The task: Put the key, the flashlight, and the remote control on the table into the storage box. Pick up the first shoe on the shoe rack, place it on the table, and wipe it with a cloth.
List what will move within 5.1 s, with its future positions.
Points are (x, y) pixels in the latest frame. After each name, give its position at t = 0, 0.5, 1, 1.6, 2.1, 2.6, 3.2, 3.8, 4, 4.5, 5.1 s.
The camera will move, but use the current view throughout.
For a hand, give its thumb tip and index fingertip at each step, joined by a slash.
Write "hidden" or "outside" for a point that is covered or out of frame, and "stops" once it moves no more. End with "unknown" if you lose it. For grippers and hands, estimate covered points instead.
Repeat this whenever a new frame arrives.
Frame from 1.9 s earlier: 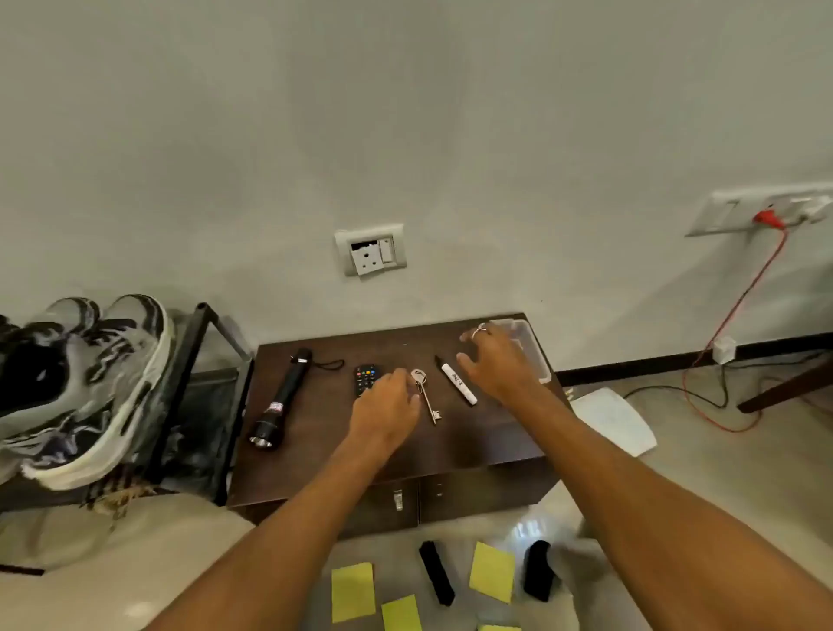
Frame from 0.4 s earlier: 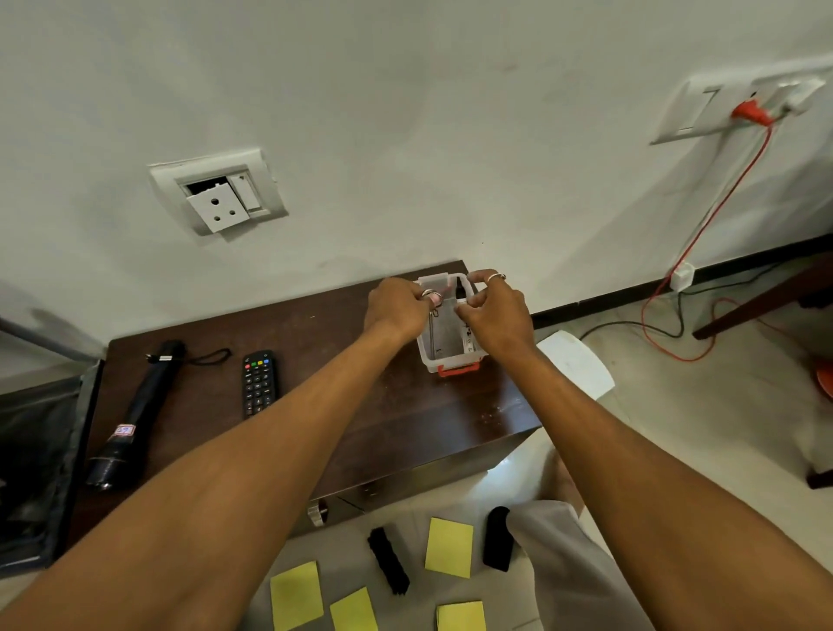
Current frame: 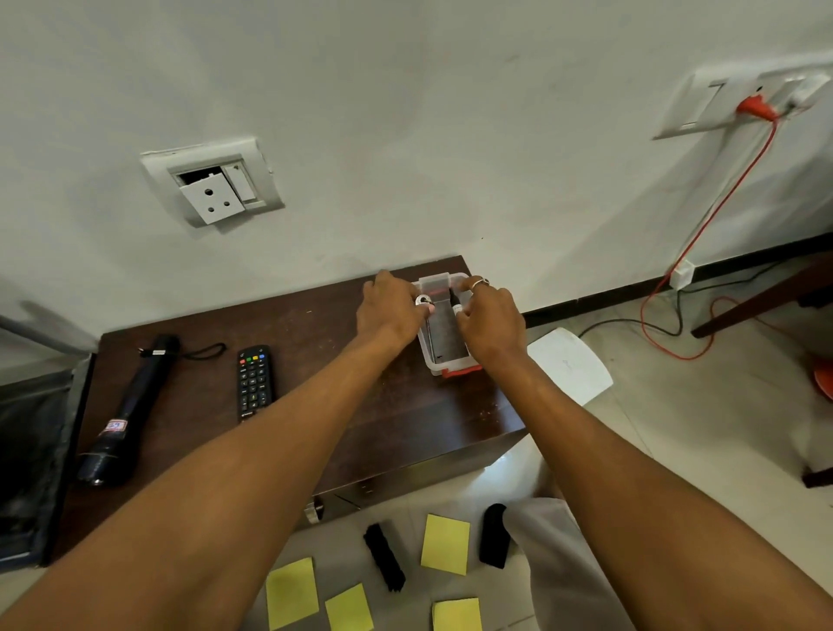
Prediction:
white marker with black cap: (458, 310) (455, 317) (451, 326) (451, 326) hidden hidden hidden hidden hidden hidden hidden
black flashlight: (130, 410) (130, 410) (130, 410) (151, 407) (270, 313) (422, 268) (420, 284) stops
black remote control: (255, 386) (255, 386) (255, 386) (257, 400) (385, 294) (480, 281) (462, 293) (458, 293) (459, 296) (461, 304) (461, 304)
left hand: (434, 305)/(419, 297) (387, 315)/(381, 308) (182, 360)/(178, 353) (147, 412)/(129, 408) (282, 321)/(268, 315) (437, 276)/(418, 260) (426, 293)/(424, 287) (421, 313)/(411, 300) (399, 324)/(397, 310) (309, 413)/(313, 397) outside
right hand: (457, 307)/(461, 282) (450, 309)/(449, 290) (276, 350)/(277, 331) (235, 407)/(270, 350) (367, 300)/(391, 259) (458, 281)/(494, 243) (448, 302)/(471, 271) (451, 317)/(472, 289) (455, 319)/(475, 297) (390, 391)/(412, 365) outside

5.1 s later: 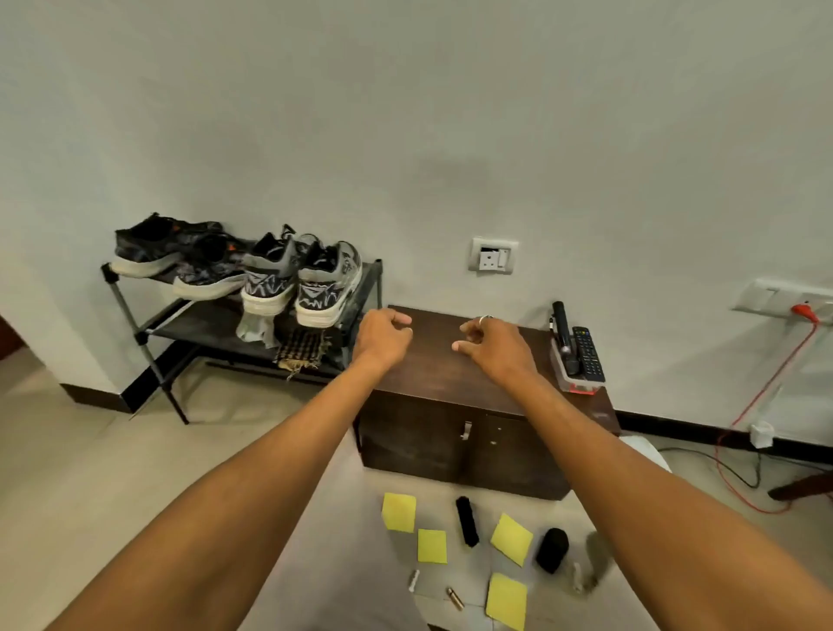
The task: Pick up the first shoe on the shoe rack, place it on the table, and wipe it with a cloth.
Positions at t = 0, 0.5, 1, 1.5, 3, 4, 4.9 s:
grey and black sneaker: (328, 284) (328, 284) (328, 284) (328, 284) (328, 284) (353, 277) (475, 370)
brown checkered cloth: (301, 349) (298, 347) (296, 346) (296, 358) (343, 334) (413, 329) (498, 392)
left hand: (406, 328)/(409, 321) (284, 324)/(291, 314) (257, 339)/(261, 330) (256, 349)/(261, 341) (335, 303)/(337, 297) (363, 232)/(343, 266) (494, 365)/(487, 385)
right hand: (453, 345)/(463, 330) (311, 367)/(317, 361) (286, 347)/(305, 346) (296, 343)/(301, 349) (337, 318)/(335, 320) (427, 309)/(429, 302) (520, 390)/(505, 363)

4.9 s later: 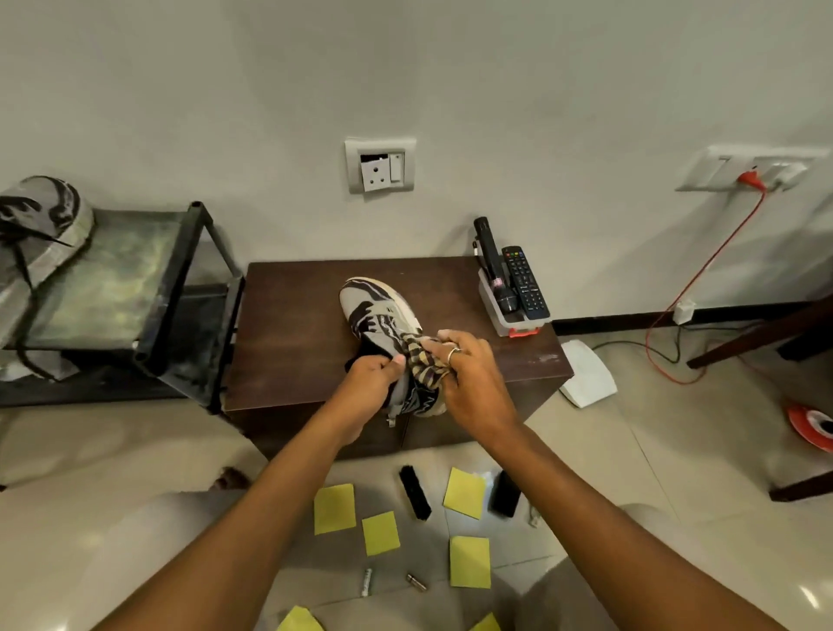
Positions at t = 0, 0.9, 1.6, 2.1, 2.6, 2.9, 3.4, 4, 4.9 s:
grey and black sneaker: (388, 338) (391, 337) (395, 339) (395, 338) (390, 342) (388, 341) (388, 336) (389, 357) (399, 351)
brown checkered cloth: (423, 364) (407, 375) (431, 406) (437, 381) (416, 390) (402, 376) (377, 378) (376, 357) (386, 380)
left hand: (408, 349)/(404, 377) (394, 327)/(397, 351) (384, 330)/(388, 346) (407, 332)/(395, 356) (384, 335)/(372, 317) (379, 337)/(366, 319) (359, 342)/(360, 319) (357, 344)/(357, 313) (354, 344)/(361, 360)
right hand: (451, 375)/(425, 340) (421, 394)/(408, 370) (431, 392)/(421, 390) (436, 373)/(430, 362) (419, 392)/(411, 382) (400, 385)/(397, 378) (379, 386)/(370, 374) (377, 363)/(361, 350) (388, 384)/(370, 377)

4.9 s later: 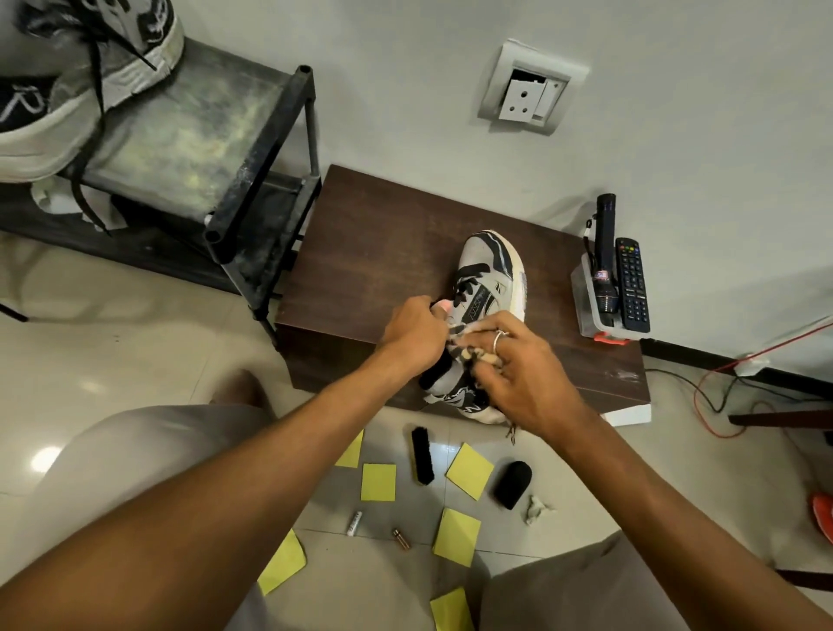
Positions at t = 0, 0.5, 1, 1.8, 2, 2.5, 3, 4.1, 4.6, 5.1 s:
grey and black sneaker: (479, 319) (483, 327) (477, 337) (472, 339) (475, 333) (482, 330) (486, 340) stops
brown checkered cloth: (474, 351) (496, 317) (477, 318) (479, 328) (475, 370) (471, 391) (510, 325) (502, 364) (528, 361) (508, 355)
left hand: (442, 297)/(442, 317) (447, 304)/(445, 316) (448, 305)/(441, 324) (442, 313)/(438, 326) (438, 312)/(437, 322) (435, 311)/(435, 320) (490, 356)/(467, 286) (484, 383)/(471, 305) (489, 378)/(473, 296) (487, 378)/(470, 296)
right hand: (477, 357)/(456, 341) (497, 321)/(487, 308) (479, 323)/(473, 320) (478, 327)/(474, 332) (465, 361)/(444, 367) (459, 375)/(438, 379) (513, 332)/(501, 308) (492, 373)/(462, 364) (514, 332)/(491, 318) (506, 356)/(495, 348)

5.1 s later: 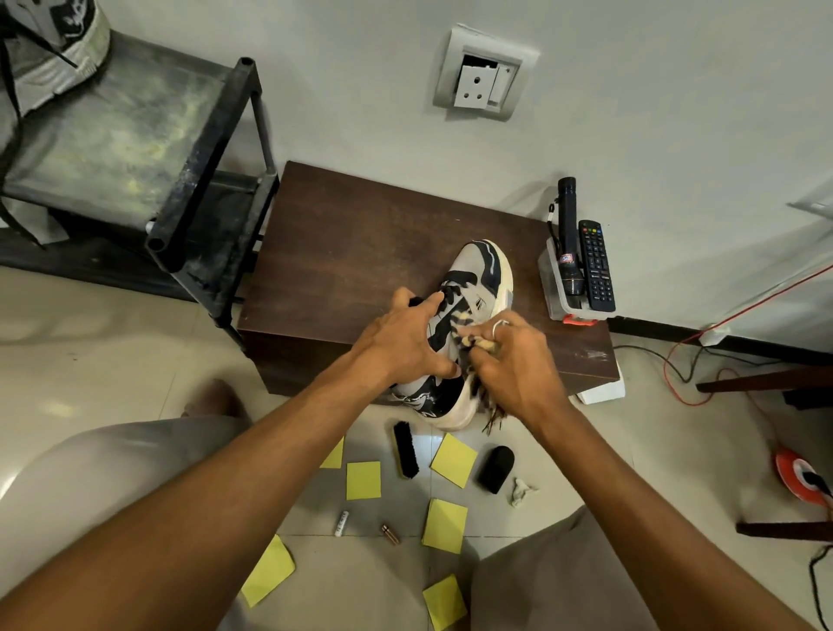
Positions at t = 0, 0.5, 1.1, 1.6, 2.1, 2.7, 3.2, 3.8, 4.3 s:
grey and black sneaker: (456, 329) (460, 333) (467, 330) (460, 327) (462, 333) (439, 342) (450, 344) stops
brown checkered cloth: (476, 345) (488, 295) (465, 357) (456, 354) (487, 325) (495, 323) (499, 332) (496, 332) (498, 374)
left hand: (458, 370)/(436, 288) (465, 367)/(451, 287) (458, 376)/(456, 300) (456, 367)/(450, 295) (463, 365)/(440, 280) (432, 375)/(441, 297) (446, 386)/(446, 312) stops
right hand: (475, 346)/(464, 339) (489, 295)/(486, 281) (471, 379)/(458, 354) (469, 377)/(450, 354) (491, 334)/(479, 311) (496, 315)/(489, 298) (496, 328)/(491, 312) (499, 324)/(495, 312) (491, 346)/(479, 340)

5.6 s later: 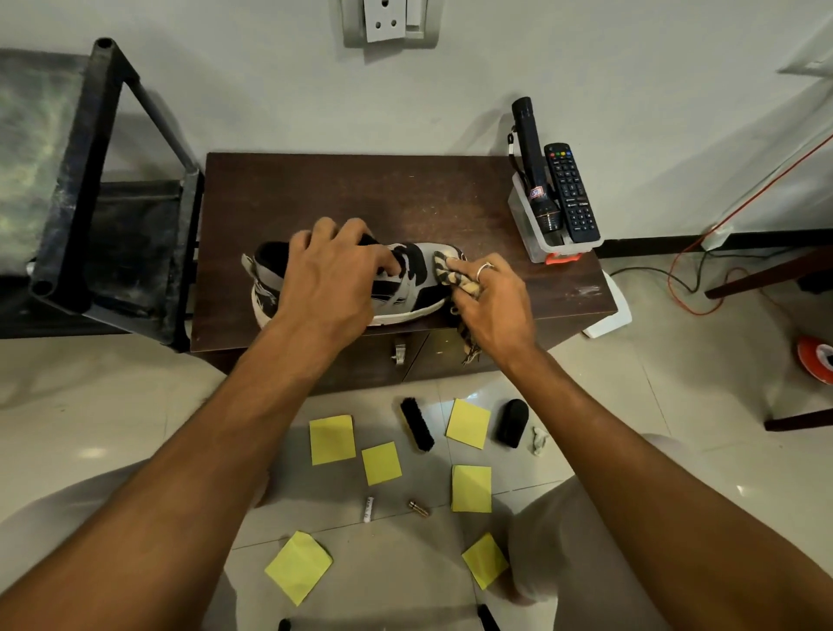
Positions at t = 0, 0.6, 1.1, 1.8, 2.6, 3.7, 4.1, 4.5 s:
grey and black sneaker: (364, 284) (362, 283) (364, 282) (363, 282) (360, 281) (305, 258) (296, 255) (296, 256)
brown checkered cloth: (459, 286) (452, 274) (463, 269) (444, 278) (485, 275) (468, 295) (406, 341) (397, 322)
left hand: (363, 283)/(394, 253) (403, 287)/(408, 228) (405, 288)/(412, 226) (403, 289)/(410, 229) (401, 290)/(409, 230) (328, 263)/(338, 265) (346, 258)/(336, 256) (343, 261)/(337, 261)
right hand: (454, 286)/(451, 258) (450, 289)/(445, 269) (463, 282)/(457, 259) (447, 295)/(439, 270) (481, 254)/(470, 248) (456, 266)/(447, 254) (393, 313)/(382, 296) (387, 299)/(372, 286)

